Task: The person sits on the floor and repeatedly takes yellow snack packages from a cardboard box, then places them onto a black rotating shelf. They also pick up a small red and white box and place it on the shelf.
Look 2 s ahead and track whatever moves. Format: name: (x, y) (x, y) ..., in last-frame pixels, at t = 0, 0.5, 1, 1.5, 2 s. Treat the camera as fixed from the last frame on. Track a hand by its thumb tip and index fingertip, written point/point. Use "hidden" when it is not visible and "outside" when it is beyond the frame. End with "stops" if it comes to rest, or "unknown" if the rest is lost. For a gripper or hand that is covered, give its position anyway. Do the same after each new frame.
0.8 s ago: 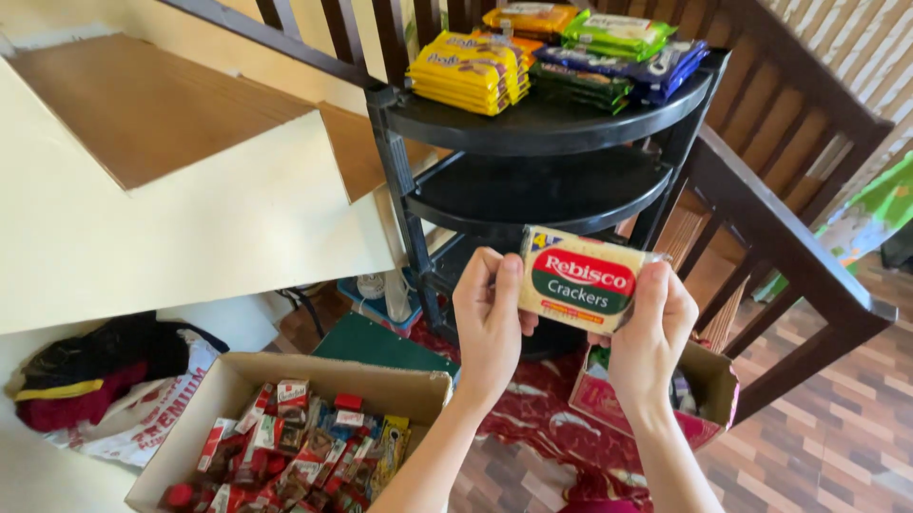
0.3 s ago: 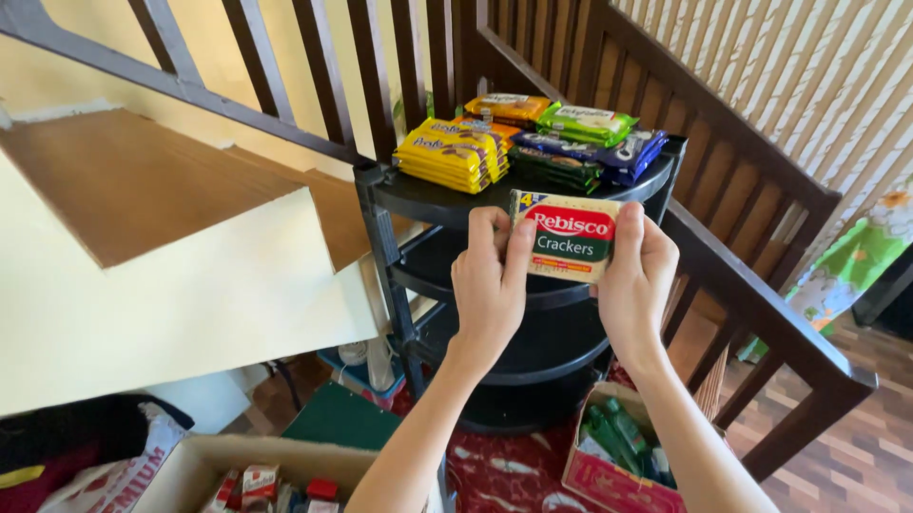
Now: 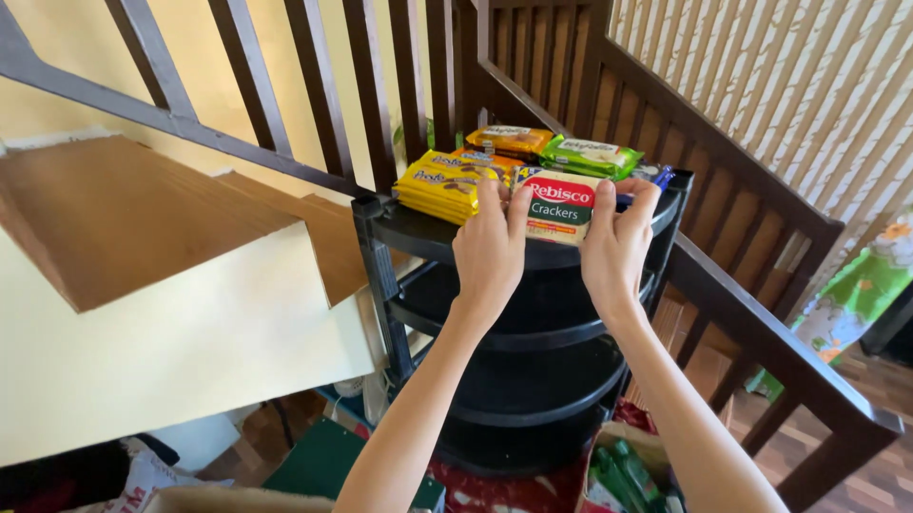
Rebisco crackers pack: (559, 207) (545, 196) (538, 215) stops
left hand: (526, 192)/(504, 196) (531, 215)/(505, 178) (520, 222)/(520, 218) (513, 232)/(517, 221) (513, 232)/(519, 214)
right hand: (609, 181)/(612, 192) (556, 203)/(582, 203) (545, 227)/(563, 217) (540, 229)/(563, 225) (556, 222)/(559, 220)

